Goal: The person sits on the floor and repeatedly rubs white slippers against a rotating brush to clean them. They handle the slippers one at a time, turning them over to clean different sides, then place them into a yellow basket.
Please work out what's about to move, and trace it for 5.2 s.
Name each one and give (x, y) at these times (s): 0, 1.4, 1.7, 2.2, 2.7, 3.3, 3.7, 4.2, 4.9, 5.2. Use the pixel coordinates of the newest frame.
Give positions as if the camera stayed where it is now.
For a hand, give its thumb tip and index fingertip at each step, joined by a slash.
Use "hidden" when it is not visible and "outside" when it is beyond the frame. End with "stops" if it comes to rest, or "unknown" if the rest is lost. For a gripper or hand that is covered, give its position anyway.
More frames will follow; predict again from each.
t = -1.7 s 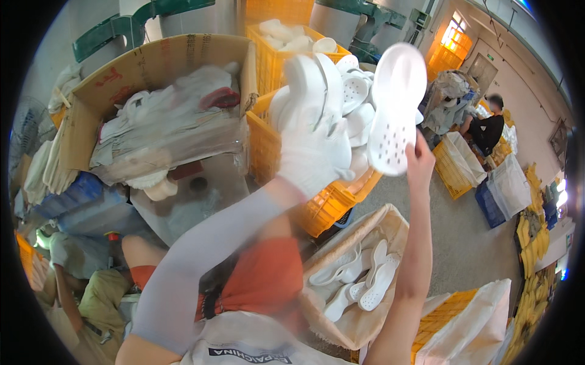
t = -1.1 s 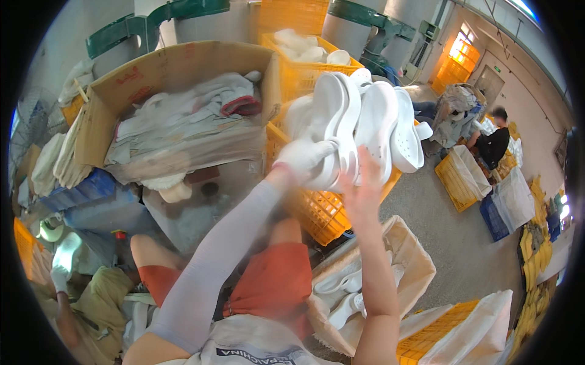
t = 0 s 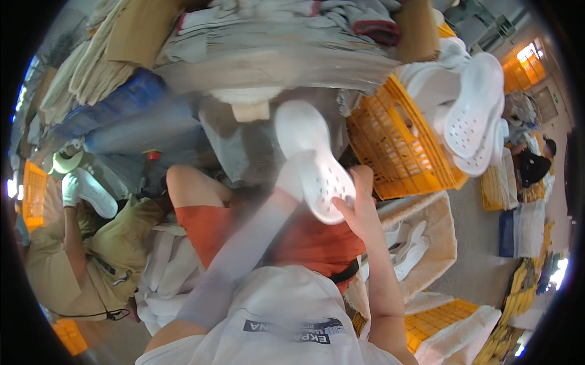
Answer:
white perforated slipper: (315, 162) (319, 139) (319, 135) (312, 131) (293, 128) (266, 148) (284, 147) (279, 168) (262, 136) (272, 149)
left hand: (315, 156)/(322, 151) (296, 113)/(301, 116) (292, 115)/(299, 115) (281, 116)/(291, 113) (265, 123)/(257, 128) (267, 150)/(252, 148) (274, 136)/(283, 137) (244, 133)/(257, 133) (249, 123)/(271, 130) (255, 127)/(273, 128)
right hand: (340, 195)/(356, 165) (314, 168)/(339, 136) (322, 158)/(338, 130) (319, 148)/(326, 121) (311, 134)/(311, 114) (296, 117)/(299, 113) (288, 146)/(300, 128) (285, 196)/(292, 178) (251, 159)/(266, 145) (265, 176)/(277, 160)

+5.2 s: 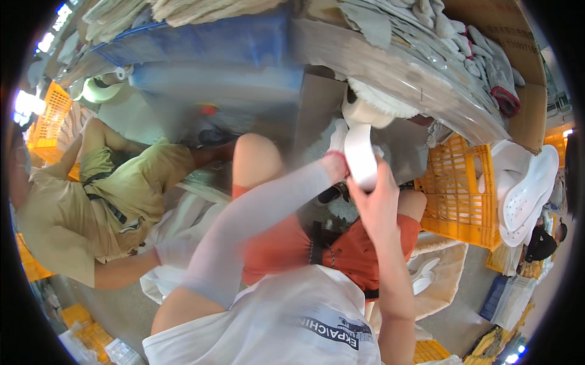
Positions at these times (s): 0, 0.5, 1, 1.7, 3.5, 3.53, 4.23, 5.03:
white perforated slipper: (360, 155) (354, 138) (363, 167) (356, 130) (348, 160) (348, 160) (348, 186) (374, 189)
left hand: (342, 122)/(361, 131) (337, 117)/(353, 123) (345, 113)/(356, 120) (346, 112)/(357, 120) (325, 106)/(330, 104) (320, 105)/(328, 104) (329, 121)/(345, 123) (344, 132)/(358, 133)
right hand: (351, 184)/(370, 173) (346, 159)/(363, 152) (346, 170)/(361, 145) (351, 141)/(361, 138) (351, 164)/(358, 149) (351, 166)/(359, 148) (361, 192)/(362, 180) (387, 193)/(382, 183)

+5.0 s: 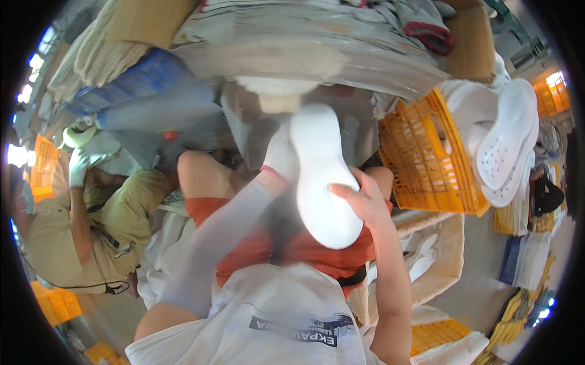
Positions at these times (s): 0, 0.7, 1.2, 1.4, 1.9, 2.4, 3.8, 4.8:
white perforated slipper: (324, 175) (328, 145) (320, 146) (323, 155) (289, 169) (294, 178) (292, 179) (418, 247)
left hand: (286, 127)/(302, 124) (316, 121)/(335, 118) (312, 117)/(333, 115) (308, 119)/(327, 116) (262, 109)/(277, 106) (268, 115)/(281, 110) (273, 129)/(282, 124) (301, 133)/(317, 145)
right hand: (327, 176)/(327, 167) (339, 138)/(335, 131) (327, 133)/(326, 124) (333, 158)/(334, 144) (290, 182)/(304, 162) (290, 188)/(301, 170) (287, 192)/(300, 170) (400, 276)/(416, 260)

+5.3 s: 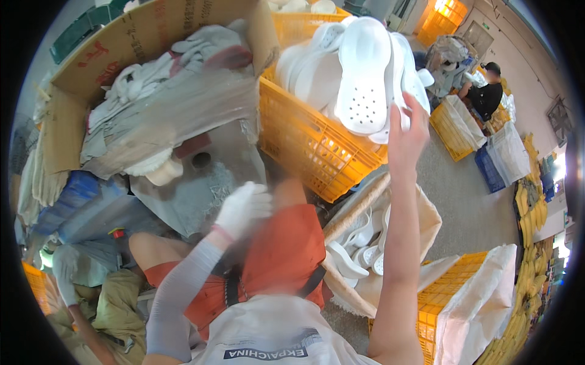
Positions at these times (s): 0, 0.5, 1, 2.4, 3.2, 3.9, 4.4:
white perforated slipper: (364, 75) (254, 212) (221, 165) (228, 170) (199, 185) (237, 197) (234, 191)
left hand: (248, 184)/(264, 190) (244, 193)/(254, 185) (213, 162)/(213, 164) (210, 162)/(218, 163) (196, 194)/(186, 185) (230, 200)/(224, 187) (230, 194)/(220, 180)
right hand: (391, 116)/(399, 106) (285, 226)/(283, 204) (221, 173)/(236, 152) (227, 189)/(229, 166) (214, 163)/(215, 162) (255, 209)/(252, 198) (253, 204)/(250, 197)

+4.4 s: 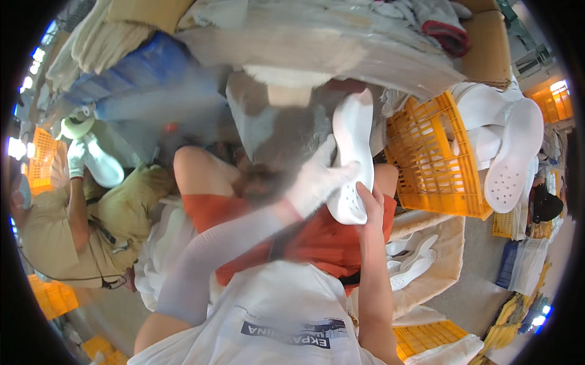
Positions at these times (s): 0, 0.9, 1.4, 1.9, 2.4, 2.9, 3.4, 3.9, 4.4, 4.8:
white perforated slipper: (352, 157) (318, 148) (323, 146) (320, 114) (331, 143) (308, 120) (322, 174) (311, 169) (372, 225) (414, 266)
white perforated slipper: (515, 155) (515, 155) (515, 155) (515, 155) (515, 155) (515, 155) (515, 155) (515, 155) (426, 186) (353, 127)
left hand: (354, 162)/(343, 136) (282, 113)/(303, 116) (282, 109)/(315, 115) (296, 106)/(311, 107) (294, 100)/(306, 102) (298, 110)/(306, 106) (275, 101)/(288, 102) (289, 119)/(302, 112) (386, 162)/(396, 168) (335, 102)/(342, 100)
right hand: (360, 180)/(356, 168) (298, 188)/(313, 168) (293, 178)/(310, 158) (297, 129)/(313, 115) (302, 156)/(313, 141) (297, 130)/(307, 122) (305, 183)/(312, 155) (345, 200)/(359, 168) (451, 229)/(456, 222) (363, 150)/(396, 130)

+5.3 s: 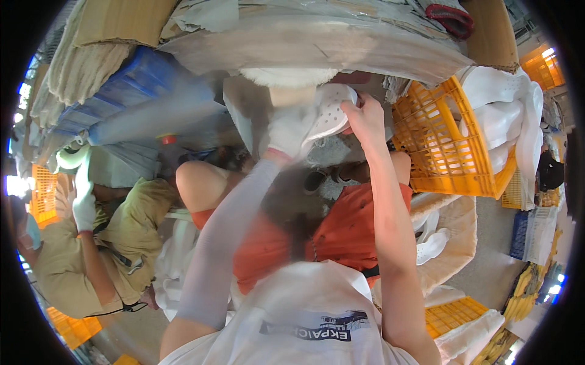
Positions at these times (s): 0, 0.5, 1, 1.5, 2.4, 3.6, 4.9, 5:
white perforated slipper: (322, 117) (355, 142) (366, 125) (351, 116) (305, 142) (330, 173) (355, 156) (352, 161)
left hand: (315, 121)/(306, 113) (333, 103)/(339, 108) (335, 94)/(340, 102) (320, 99)/(326, 101) (312, 136)/(305, 137) (311, 139)/(330, 146) (333, 109)/(356, 123) (331, 115)/(352, 126)
right hand: (343, 105)/(348, 98) (354, 141)/(373, 114) (372, 159)/(393, 133) (363, 140)/(375, 116) (333, 102)/(342, 96) (353, 198)/(343, 195) (355, 216)/(366, 200) (353, 229)/(363, 212)

